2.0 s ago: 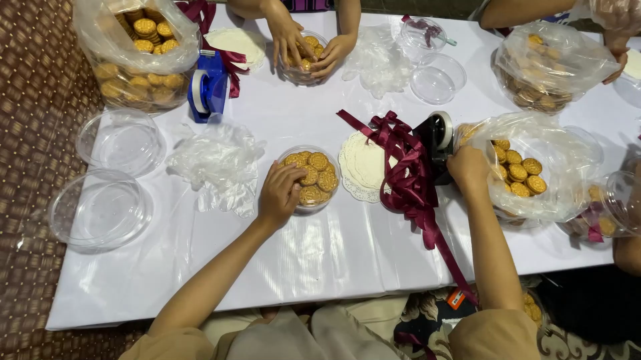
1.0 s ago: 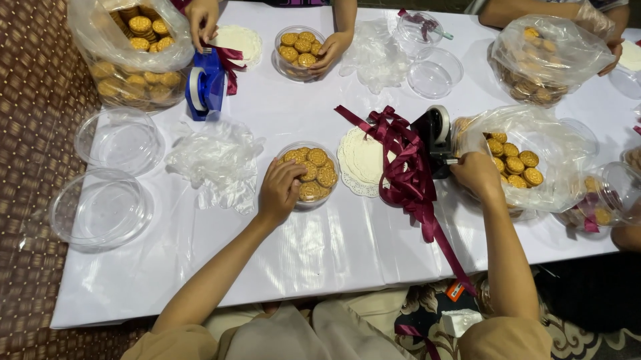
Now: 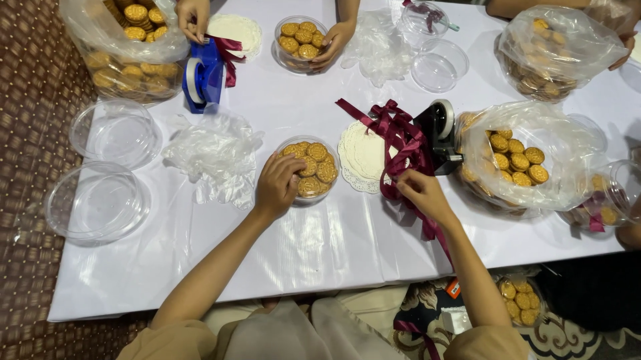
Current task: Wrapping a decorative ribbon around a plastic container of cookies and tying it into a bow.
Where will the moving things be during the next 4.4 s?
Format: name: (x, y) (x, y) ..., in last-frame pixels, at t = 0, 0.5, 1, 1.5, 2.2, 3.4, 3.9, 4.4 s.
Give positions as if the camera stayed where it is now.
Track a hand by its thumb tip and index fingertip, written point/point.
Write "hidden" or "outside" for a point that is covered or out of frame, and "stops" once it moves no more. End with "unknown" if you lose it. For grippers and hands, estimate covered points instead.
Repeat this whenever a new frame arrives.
left hand: (295, 175)/(305, 166) (318, 198)/(310, 180) (314, 193)/(309, 192) (314, 190)/(309, 190) (298, 206)/(292, 206) (296, 203)/(291, 204) (297, 202)/(289, 203) (296, 202)/(286, 186)
right hand: (398, 187)/(398, 187) (320, 190)/(327, 190) (316, 194)/(322, 192) (321, 193)/(326, 191) (314, 208)/(320, 206) (315, 204)/(321, 203) (318, 200)/(336, 200) (324, 197)/(341, 192)

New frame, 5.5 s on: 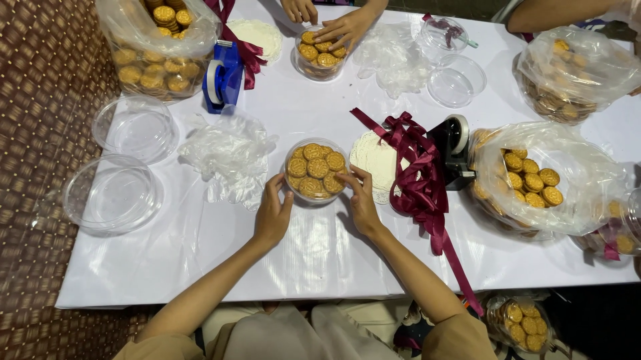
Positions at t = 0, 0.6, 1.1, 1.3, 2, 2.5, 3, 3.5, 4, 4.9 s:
left hand: (289, 190)/(282, 175) (325, 223)/(289, 192) (319, 215)/(291, 187) (304, 197)/(285, 172) (310, 198)/(292, 162) stops
right hand: (352, 196)/(335, 175) (352, 176)/(346, 148) (350, 150)/(328, 139) (353, 170)/(344, 152) (435, 169)/(427, 166) (467, 162)/(470, 167) (464, 165)/(469, 169) (468, 163)/(472, 166) (471, 176)/(476, 178) (473, 189)/(476, 193)

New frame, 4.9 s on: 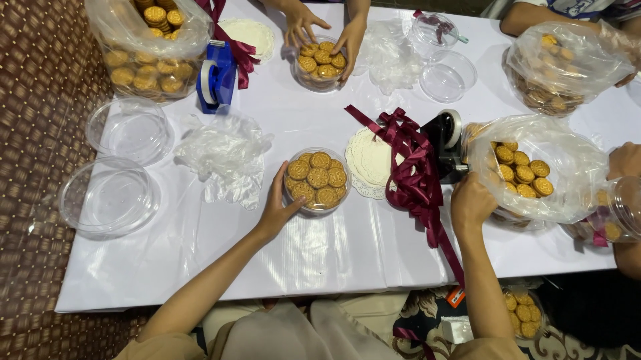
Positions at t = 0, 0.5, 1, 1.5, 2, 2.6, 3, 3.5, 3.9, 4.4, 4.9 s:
left hand: (307, 198)/(287, 163) (306, 198)/(283, 163) (318, 220)/(310, 192) (311, 211)/(306, 209) (302, 207)/(296, 207) (303, 206)/(297, 205) (303, 205)/(298, 205) (302, 203)/(297, 204) (303, 206)/(299, 206) stops
right hand: (467, 181)/(469, 185) (415, 190)/(418, 190) (323, 209)/(327, 208) (316, 214)/(321, 212) (318, 215)/(319, 190) (309, 221)/(319, 205) (322, 216)/(333, 204) (313, 220)/(327, 209) (319, 210)/(324, 209) (328, 214)/(332, 211) (329, 209)/(333, 206)

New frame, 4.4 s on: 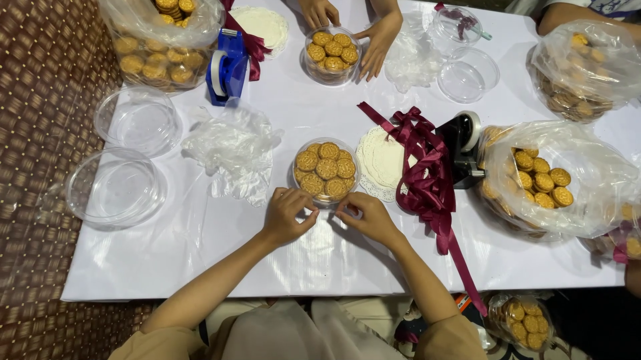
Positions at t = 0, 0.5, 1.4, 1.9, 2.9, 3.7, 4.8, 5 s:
left hand: (319, 209)/(313, 210) (316, 207)/(313, 209) (316, 206)/(312, 206) (316, 200)/(299, 211) (312, 195)/(291, 173) (316, 214)/(294, 182) (317, 201)/(297, 159) (322, 209)/(300, 162)
right hand: (338, 215)/(342, 212) (339, 210)/(343, 207) (336, 206)/(342, 206) (335, 200)/(348, 203) (324, 203)/(346, 166) (362, 156)/(351, 132) (367, 201)/(364, 180) (427, 174)/(418, 172)

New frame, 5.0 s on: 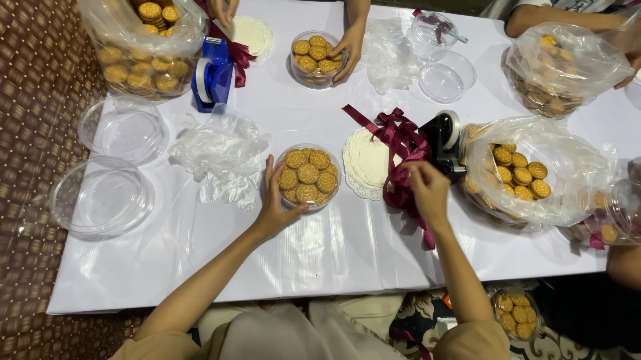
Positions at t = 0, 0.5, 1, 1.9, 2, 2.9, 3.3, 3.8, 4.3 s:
round clear plastic container of cookies: (307, 177) (308, 177) (308, 179) (309, 179) (310, 178) (305, 175) (301, 170) (299, 168) (301, 161)
left hand: (310, 207)/(285, 161) (314, 208)/(287, 162) (314, 210)/(288, 164) (314, 210)/(289, 164) (314, 211)/(289, 165) (309, 217)/(297, 181) (308, 212)/(303, 209) (301, 207)/(297, 207) (294, 194)/(291, 194)
right hand: (410, 167)/(401, 166) (456, 161)/(460, 163) (461, 156)/(463, 158) (465, 186)/(469, 189) (470, 193)/(472, 197) (322, 204)/(325, 202) (309, 210)/(315, 207) (341, 188)/(327, 164) (340, 191)/(324, 168)

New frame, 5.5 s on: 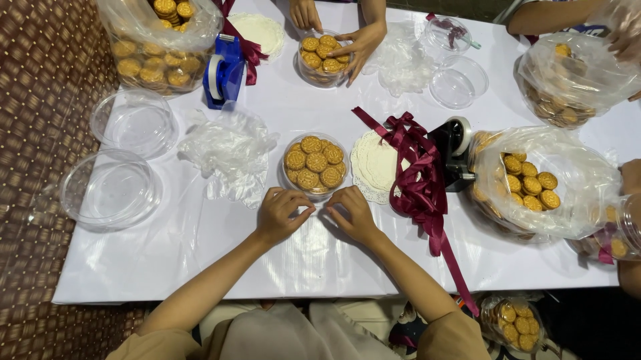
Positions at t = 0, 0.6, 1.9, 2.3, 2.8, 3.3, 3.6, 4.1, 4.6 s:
left hand: (312, 207)/(310, 206) (312, 201)/(307, 201) (309, 195)/(304, 198) (310, 194)/(303, 197) (309, 194)/(298, 173) (318, 201)/(292, 157) (324, 207)/(306, 162) (315, 196)/(306, 162) (309, 194)/(306, 166)
right hand: (326, 207)/(329, 205) (331, 202)/(331, 200) (331, 195)/(338, 197) (331, 194)/(338, 195) (335, 190)/(346, 188) (317, 202)/(338, 163) (316, 201)/(334, 161) (319, 196)/(334, 162) (333, 193)/(337, 166)

